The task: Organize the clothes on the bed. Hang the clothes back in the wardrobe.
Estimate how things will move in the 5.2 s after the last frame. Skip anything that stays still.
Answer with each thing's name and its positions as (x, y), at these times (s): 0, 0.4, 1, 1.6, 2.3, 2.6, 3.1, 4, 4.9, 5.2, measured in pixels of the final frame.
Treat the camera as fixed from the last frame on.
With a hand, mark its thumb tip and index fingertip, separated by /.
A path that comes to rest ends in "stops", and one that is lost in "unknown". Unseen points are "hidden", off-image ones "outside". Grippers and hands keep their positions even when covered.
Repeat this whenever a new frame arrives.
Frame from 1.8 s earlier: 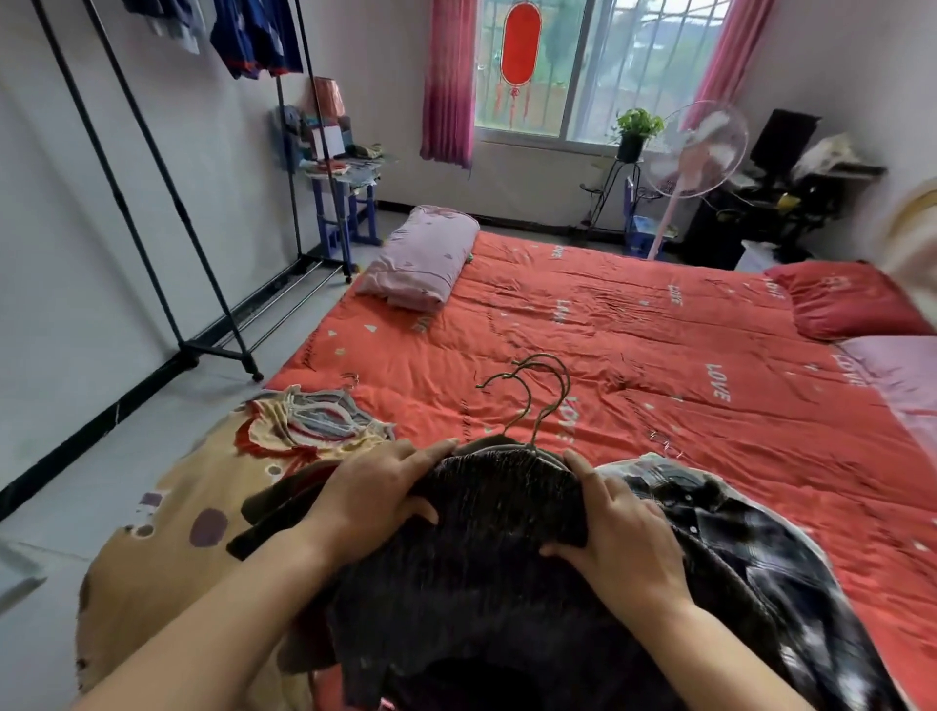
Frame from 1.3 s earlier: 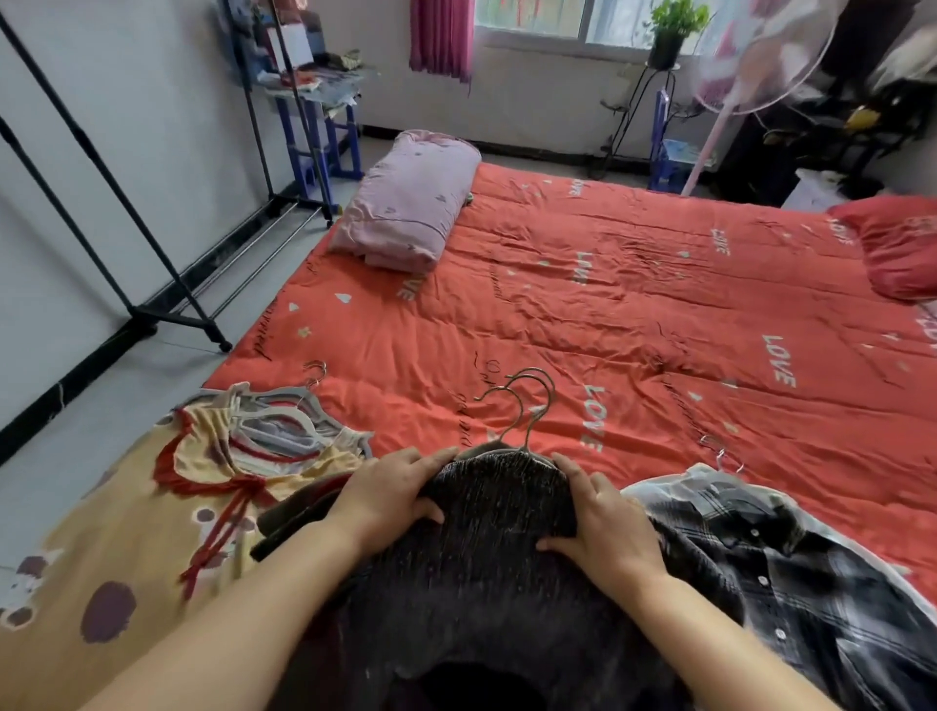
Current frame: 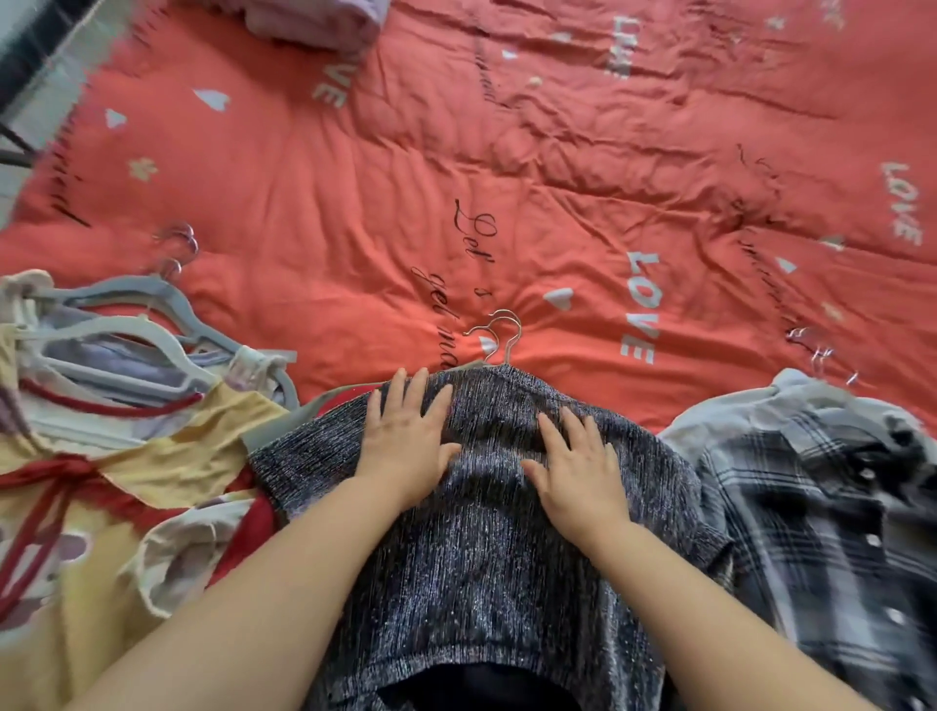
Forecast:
yellow nightdress with red trim on hanger: (95, 572) (95, 572) (95, 572) (95, 572) (95, 572) (169, 615) (97, 605) outside hidden hidden
left hand: (460, 435)/(449, 372) (390, 565)/(390, 473) outside outside outside (39, 469)/(34, 400) outside unknown
right hand: (524, 451)/(541, 407) (516, 610)/(535, 520) outside outside (72, 460)/(98, 408) (162, 374)/(188, 340) outside unknown

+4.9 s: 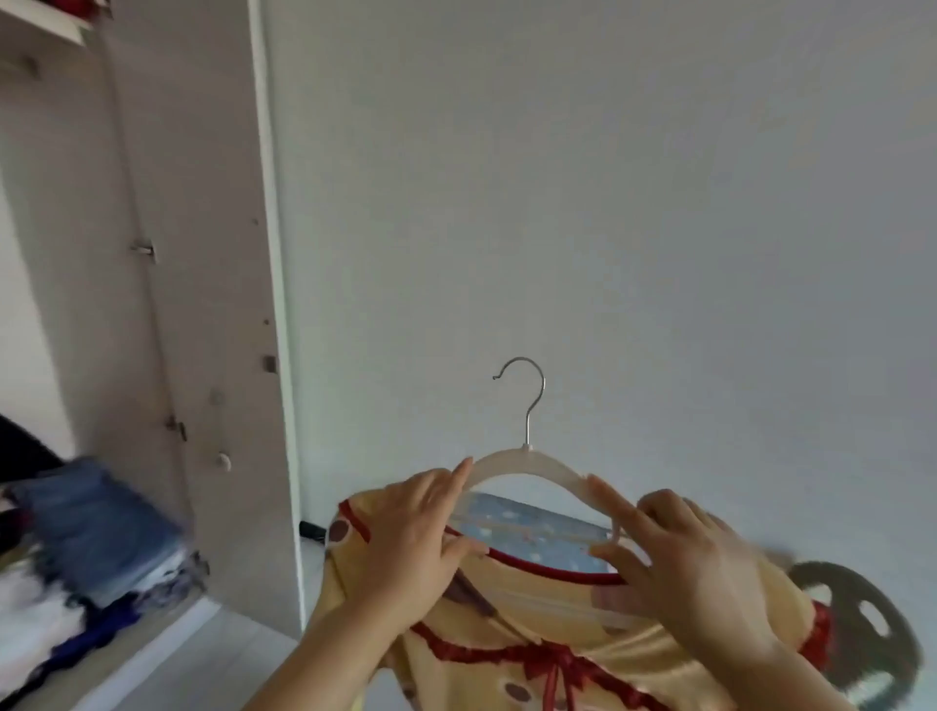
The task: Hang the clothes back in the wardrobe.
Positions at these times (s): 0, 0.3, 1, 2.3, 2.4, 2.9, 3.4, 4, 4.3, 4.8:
yellow nightdress with red trim on hanger: (549, 667) (373, 552) (193, 423) (44, 223) (51, 220) (88, 218) (95, 240) (89, 297) stops
left hand: (476, 538)/(470, 454) (299, 435)/(287, 380) (104, 317)/(92, 275) outside outside (15, 160)/(6, 134) outside (22, 290)/(11, 280) (90, 345)/(83, 341) (272, 395)/(274, 380)
right hand: (595, 565)/(592, 488) (389, 460)/(383, 405) (196, 317)/(190, 294) (1, 115)/outside (6, 112)/(3, 91) (37, 120)/(43, 109) (42, 149)/(44, 135) (66, 288)/(68, 274) (129, 334)/(137, 314) (298, 407)/(312, 380)

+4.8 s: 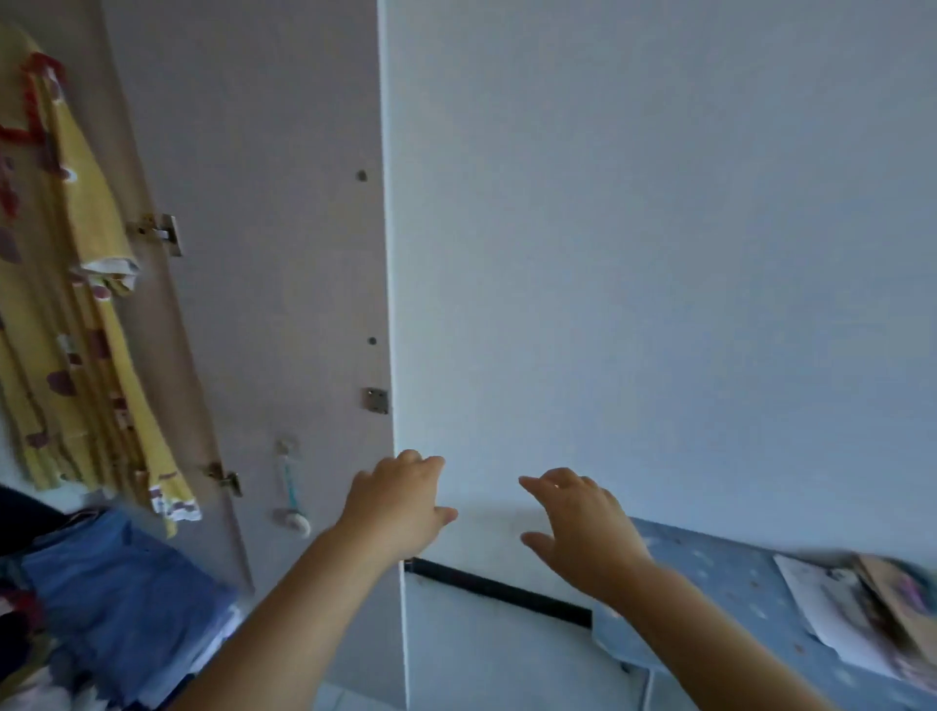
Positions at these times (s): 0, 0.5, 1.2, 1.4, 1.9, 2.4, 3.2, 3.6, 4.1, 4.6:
left hand: (459, 498)/(439, 459) outside unknown
right hand: (513, 518)/(512, 458) outside unknown

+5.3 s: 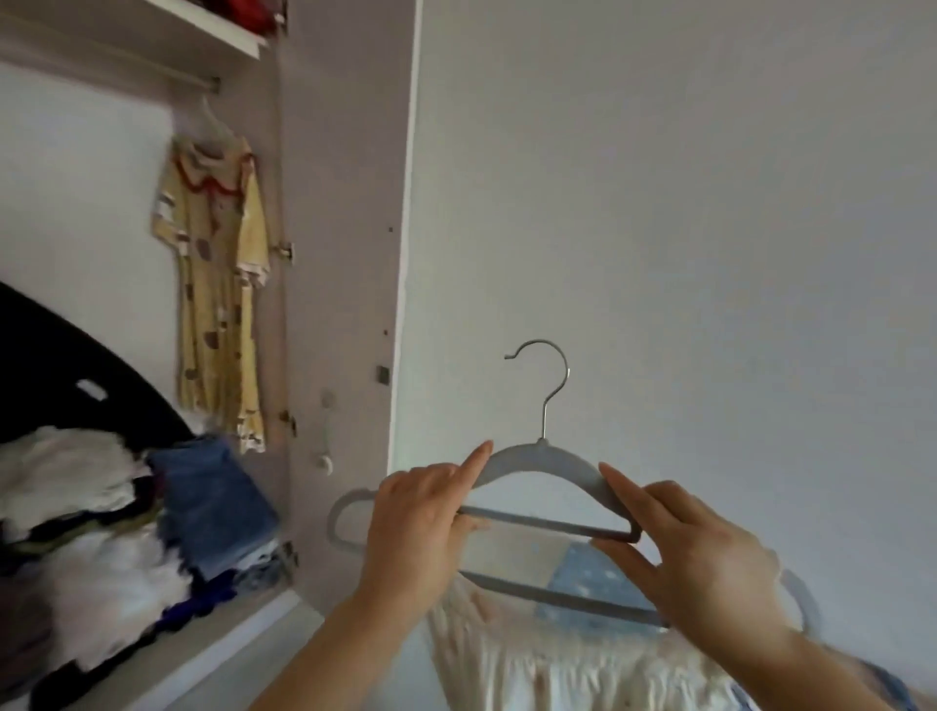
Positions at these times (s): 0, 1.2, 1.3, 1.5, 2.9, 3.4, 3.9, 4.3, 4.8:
white floral sleeveless dress on grey hanger: (571, 674) (221, 331) (218, 315) (216, 278) (199, 226) (201, 274) (201, 274) hidden hidden
left hand: (491, 535)/(490, 444) (151, 236)/(132, 195) (155, 230)/(132, 191) (159, 222)/(149, 192) (173, 198)/(166, 177) (184, 250)/(176, 232) (286, 379)/(295, 363) (427, 496)/(445, 473) outside
right hand: (603, 525)/(604, 473) (207, 235)/(211, 212) (209, 229)/(205, 197) (192, 174)/(182, 146) (204, 152)/(204, 139) (213, 258)/(215, 244) (309, 388)/(322, 372) (464, 541)/(493, 517) unknown

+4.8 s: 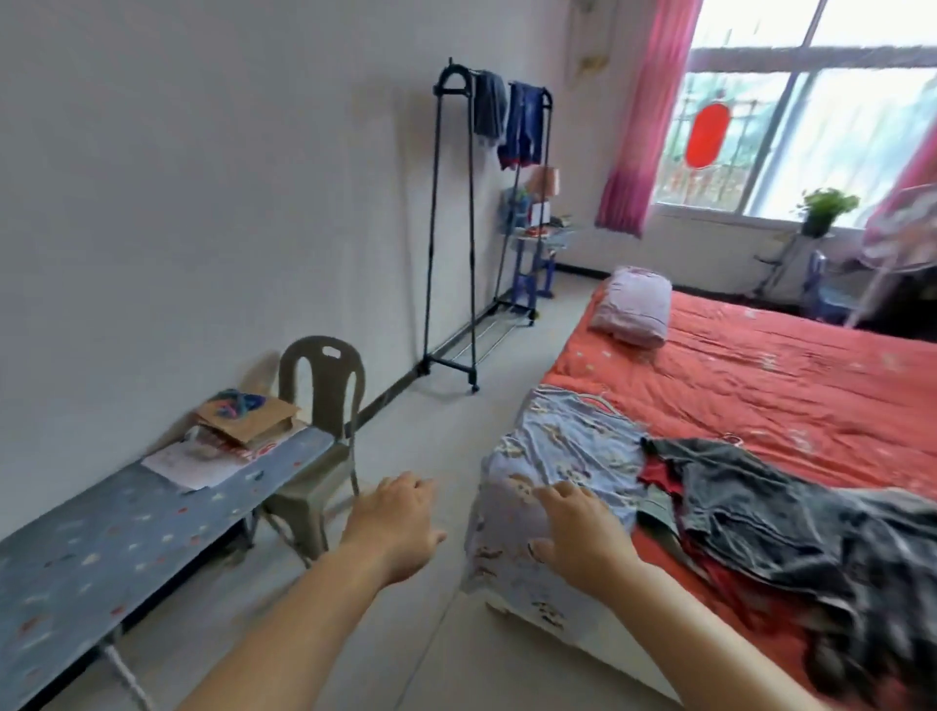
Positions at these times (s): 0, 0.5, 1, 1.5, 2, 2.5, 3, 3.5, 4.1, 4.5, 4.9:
lavender cartoon-print nightdress on hanger: (556, 491) (556, 491) (556, 491) (556, 491) (571, 491) (572, 447) (516, 380) (313, 448) outside outside hidden
left hand: (451, 520)/(439, 473) (593, 429)/(591, 404) (597, 375)/(595, 360) (589, 378)/(585, 370) (581, 403)/(576, 398) (564, 356)/(557, 342) (484, 291)/(479, 289) (213, 313)/(207, 315) unknown
right hand: (529, 533)/(528, 485) (647, 449)/(648, 423) (633, 394)/(635, 382) (615, 396)/(614, 394) (603, 407)/(603, 402) (587, 369)/(577, 347) (515, 291)/(502, 277) (359, 271)/(343, 265) outside unknown

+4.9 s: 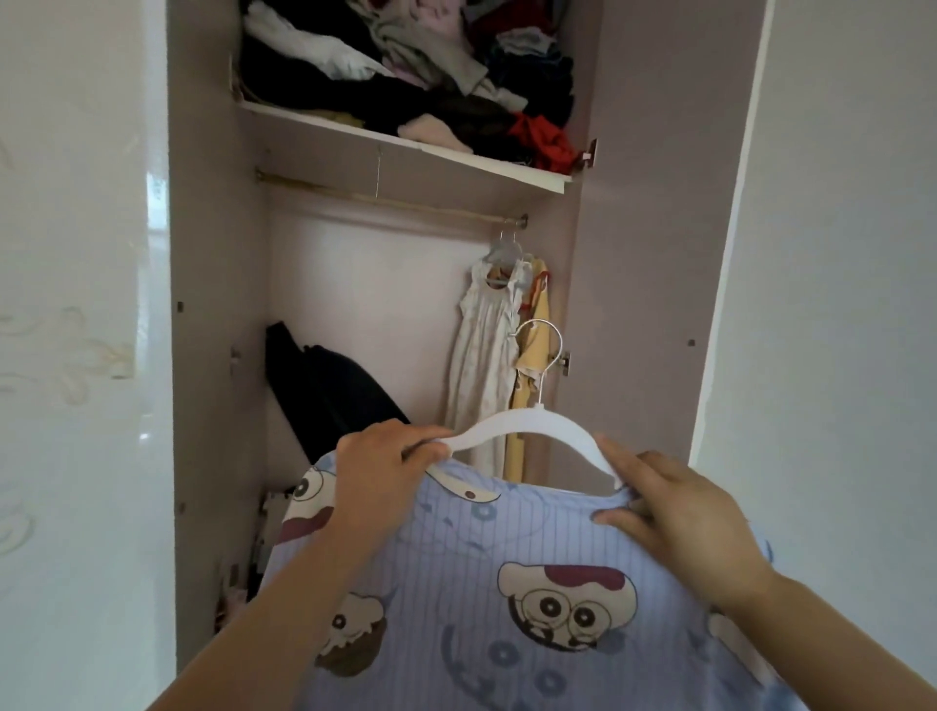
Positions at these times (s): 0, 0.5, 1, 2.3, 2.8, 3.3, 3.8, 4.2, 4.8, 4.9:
lavender cartoon-print nightdress on hanger: (505, 616) (473, 492) (463, 408) (495, 325) (484, 365) (484, 365) (484, 365) hidden hidden hidden
left hand: (444, 436)/(453, 431) (423, 388)/(421, 358) (432, 330)/(425, 306) (459, 298)/(456, 281) (461, 326)/(461, 312) (473, 400)/(476, 386) (520, 550)/(528, 531) (613, 689)/(631, 662) unknown
right hand: (595, 518)/(593, 441) (496, 382)/(501, 355) (487, 340)/(490, 312) (493, 256)/(495, 248) (487, 302)/(484, 287) (489, 415)/(493, 395) (559, 567)/(574, 546) outside unknown

